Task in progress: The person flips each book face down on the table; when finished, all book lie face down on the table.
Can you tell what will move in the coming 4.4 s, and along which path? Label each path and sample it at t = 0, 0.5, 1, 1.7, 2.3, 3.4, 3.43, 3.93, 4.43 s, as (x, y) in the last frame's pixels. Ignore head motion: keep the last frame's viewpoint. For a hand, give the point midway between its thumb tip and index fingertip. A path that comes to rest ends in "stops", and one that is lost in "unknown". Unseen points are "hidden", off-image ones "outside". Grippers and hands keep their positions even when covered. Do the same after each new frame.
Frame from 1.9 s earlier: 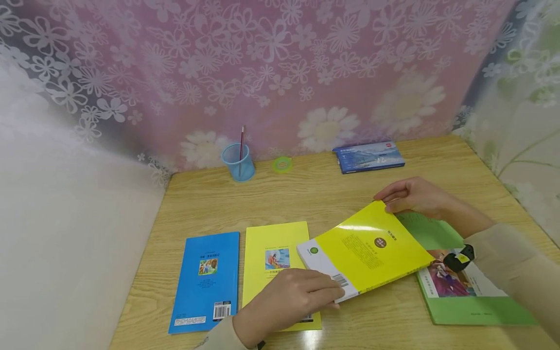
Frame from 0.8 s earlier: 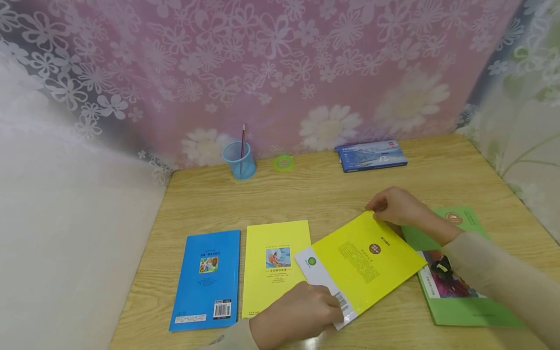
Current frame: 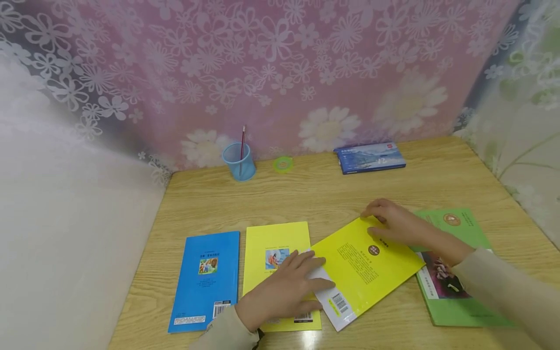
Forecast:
left hand: (334, 296) (320, 267) (319, 258) (318, 271) (326, 286) (344, 311) (344, 311) (345, 299) (355, 277)
right hand: (369, 224) (379, 253) (391, 275) (389, 262) (383, 250) (365, 248) (365, 248) (370, 249) (407, 260)

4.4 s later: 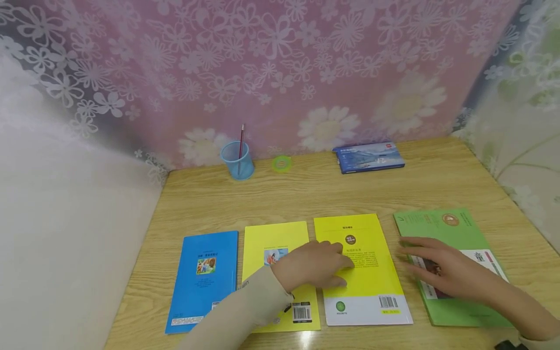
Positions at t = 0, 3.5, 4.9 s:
green book: (453, 265) (475, 244) (428, 258)
left hand: (355, 277) (408, 196) (398, 213)

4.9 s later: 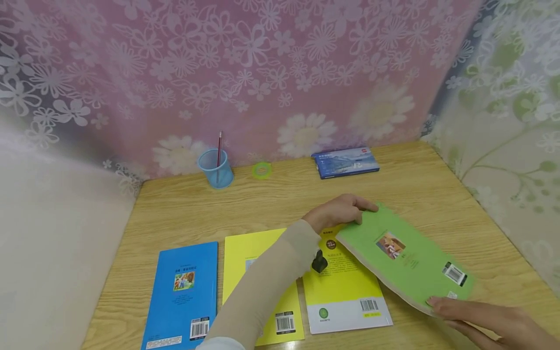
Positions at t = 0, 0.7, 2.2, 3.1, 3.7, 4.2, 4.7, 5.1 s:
green book: (403, 259) (399, 266) (399, 272) (399, 273) (401, 270) (407, 267) (412, 263) (415, 263)
left hand: (375, 215) (378, 221) (364, 264) (370, 263) (377, 260) (384, 256) (389, 252) (392, 251)
right hand: (448, 319) (424, 336) (419, 293) (422, 300) (421, 298) (426, 294) (429, 292) (432, 290)

